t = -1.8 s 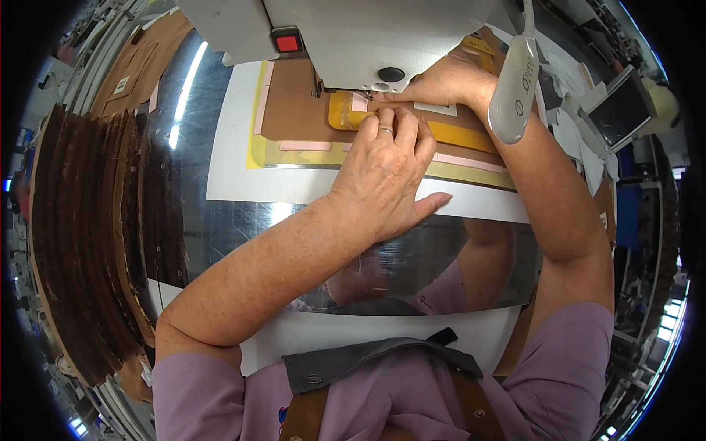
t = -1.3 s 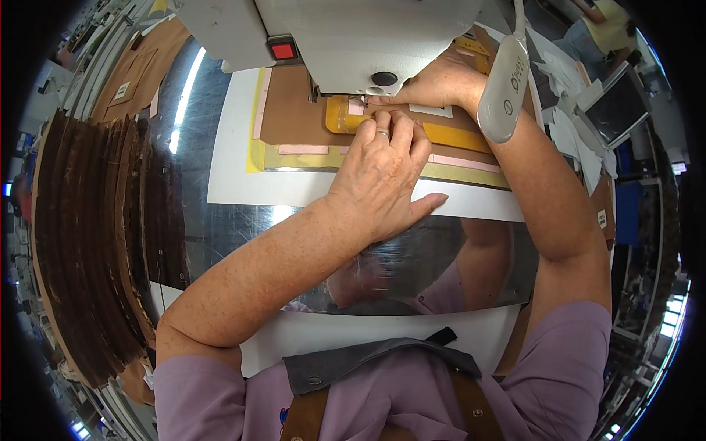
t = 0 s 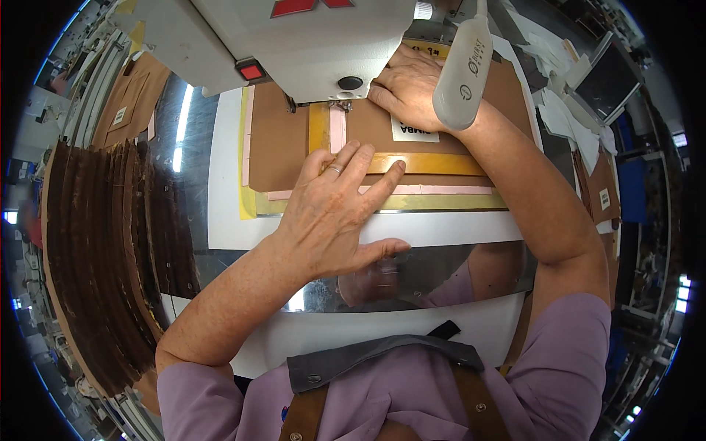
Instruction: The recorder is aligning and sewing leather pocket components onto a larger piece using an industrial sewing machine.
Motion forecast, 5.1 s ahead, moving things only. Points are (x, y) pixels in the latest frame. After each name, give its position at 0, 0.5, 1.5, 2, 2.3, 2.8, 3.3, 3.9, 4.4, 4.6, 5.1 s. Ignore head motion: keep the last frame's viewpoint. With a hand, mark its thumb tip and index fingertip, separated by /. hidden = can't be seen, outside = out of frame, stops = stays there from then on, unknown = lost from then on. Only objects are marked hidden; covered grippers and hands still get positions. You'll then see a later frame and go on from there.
brown panel with labelled pocket: (386, 123) (382, 157) (404, 159) (402, 157) (404, 156) (403, 155) (395, 155) (387, 156) stops
left hand: (405, 247)/(401, 167) (391, 292)/(401, 213) (374, 191)/(354, 130) (370, 189)/(347, 132) (368, 186)/(350, 127) (369, 186)/(352, 128) (380, 187)/(368, 130) (393, 187)/(383, 125) (391, 187)/(374, 123) (388, 187)/(372, 128) (388, 185)/(370, 130)
right hand: (371, 83)/(365, 69) (374, 125)/(365, 100) (462, 115)/(471, 98) (462, 117)/(470, 115) (464, 114)/(472, 115) (435, 151)/(451, 131) (401, 173)/(423, 117) (388, 168)/(399, 119) (384, 166)/(397, 118) (382, 170)/(396, 122) (384, 168)/(392, 114)

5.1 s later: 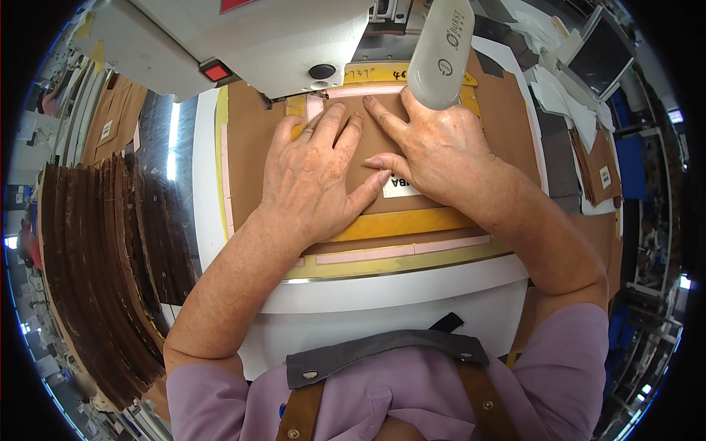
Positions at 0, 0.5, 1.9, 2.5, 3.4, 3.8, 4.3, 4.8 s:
brown panel with labelled pocket: (375, 146) (378, 143) (342, 144) (316, 145) (283, 159) stops
left hand: (379, 175)/(355, 120) (377, 175)/(355, 121) (327, 177)/(311, 124) (283, 183)/(267, 131) (326, 182)/(323, 117) (323, 179)/(326, 119) stops
right hand: (374, 158)/(378, 102) (391, 159)/(401, 98) (360, 161)/(367, 100) (353, 170)/(367, 111) (345, 175)/(346, 121) (348, 177)/(352, 128) (353, 173)/(355, 128) (384, 85)/(406, 69)

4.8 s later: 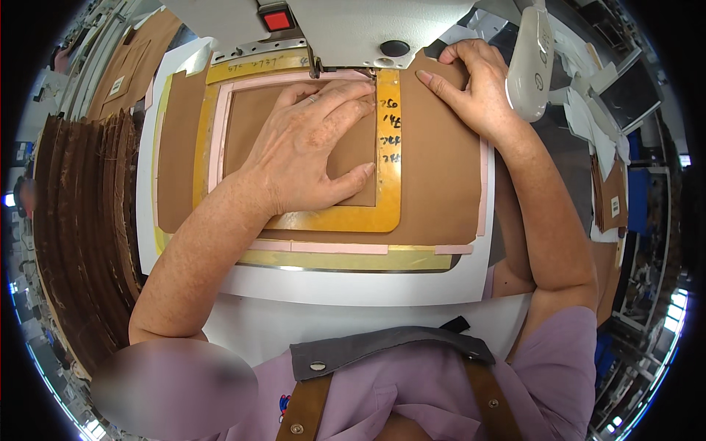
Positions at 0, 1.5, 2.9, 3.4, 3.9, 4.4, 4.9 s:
brown panel with labelled pocket: (309, 138) (307, 139) (313, 138) (311, 136) (311, 137) (309, 113) (309, 82)
left hand: (354, 167)/(368, 104) (356, 163)/(373, 99) (344, 162)/(367, 111) (345, 162)/(369, 105) (350, 161)/(371, 103) (353, 149)/(365, 120) (358, 135)/(368, 105)
right hand: (425, 77)/(449, 66) (408, 167)/(403, 155) (388, 234)/(377, 208) (387, 237)/(378, 207) (384, 232)/(378, 208) (385, 213)/(377, 182) (382, 171)/(378, 134)

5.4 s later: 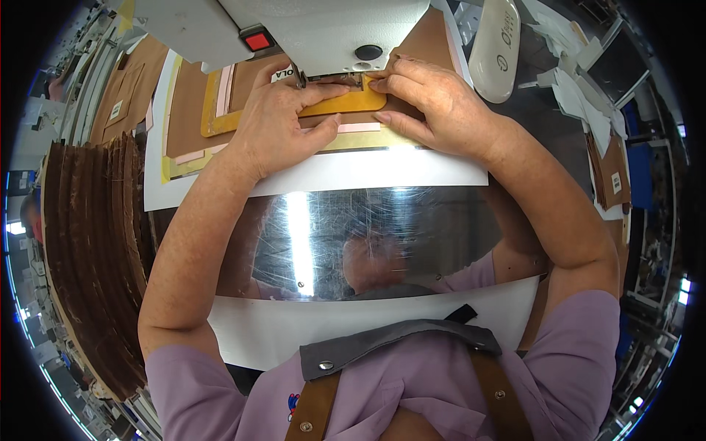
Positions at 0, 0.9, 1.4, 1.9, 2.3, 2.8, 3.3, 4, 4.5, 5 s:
brown panel with labelled pocket: (298, 72) (293, 66) (377, 57) (395, 47) (415, 67) (422, 199) (420, 199) (455, 211) (593, 255) (593, 260)
left hand: (329, 123)/(341, 93) (202, 133)/(192, 116) (236, 140)/(221, 112) (289, 106)/(274, 90) (282, 139)/(261, 152) (344, 338)/(310, 275) (346, 324)/(325, 278) (371, 300)/(384, 284) (411, 310)/(436, 296) (359, 277)/(370, 258)
right hand: (386, 116)/(381, 86) (404, 99)/(403, 62) (494, 86)/(505, 66) (507, 90)/(520, 78) (527, 113)/(524, 120) (544, 232)/(564, 199) (543, 216)/(560, 189) (586, 205)/(589, 191) (632, 294)/(634, 291) (590, 147)/(597, 134)

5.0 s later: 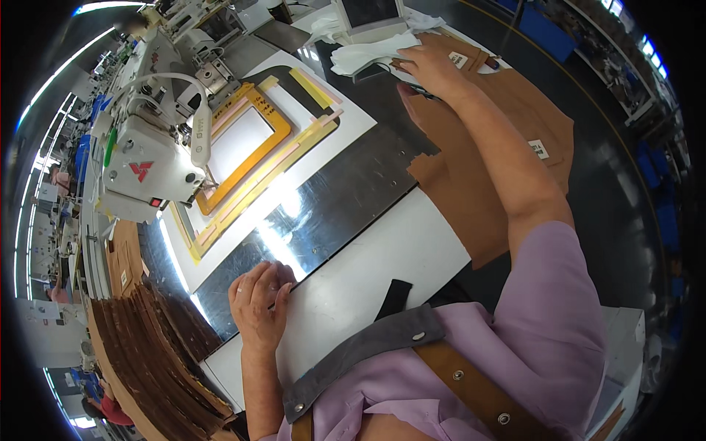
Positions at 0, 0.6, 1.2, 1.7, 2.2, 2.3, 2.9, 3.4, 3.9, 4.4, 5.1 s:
plain brown panel: (101, 369) (101, 369) (101, 369) (101, 369) (101, 369) (101, 369) (101, 369) (101, 369) (101, 369) (101, 369) (118, 379)
left hand: (285, 287)/(273, 269) (269, 267)/(259, 251) (270, 225)/(253, 202) (237, 223)/(232, 207) (269, 227)/(231, 202) (270, 227)/(231, 201) (271, 225)/(232, 202) (271, 224)/(234, 200) (271, 225)/(235, 199) (252, 227)/(214, 208) (103, 353)/(98, 355)
right hand: (404, 66)/(403, 52) (397, 46)/(398, 46) (284, 203)/(277, 201) (295, 172)/(276, 164) (298, 187)/(287, 149) (298, 185)/(290, 146) (298, 183)/(301, 138) (298, 185)/(298, 135) unknown

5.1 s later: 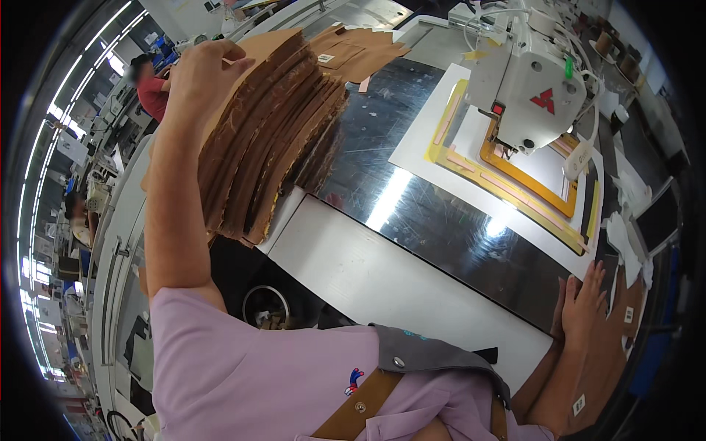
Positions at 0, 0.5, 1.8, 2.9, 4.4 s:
plain brown panel: (226, 94) (220, 94) (478, 272) (554, 305) (489, 253)
left hand: (250, 63)/(240, 57) (231, 81)/(223, 78) (446, 314)/(475, 284) (348, 160)/(348, 130) (459, 139)/(451, 131)

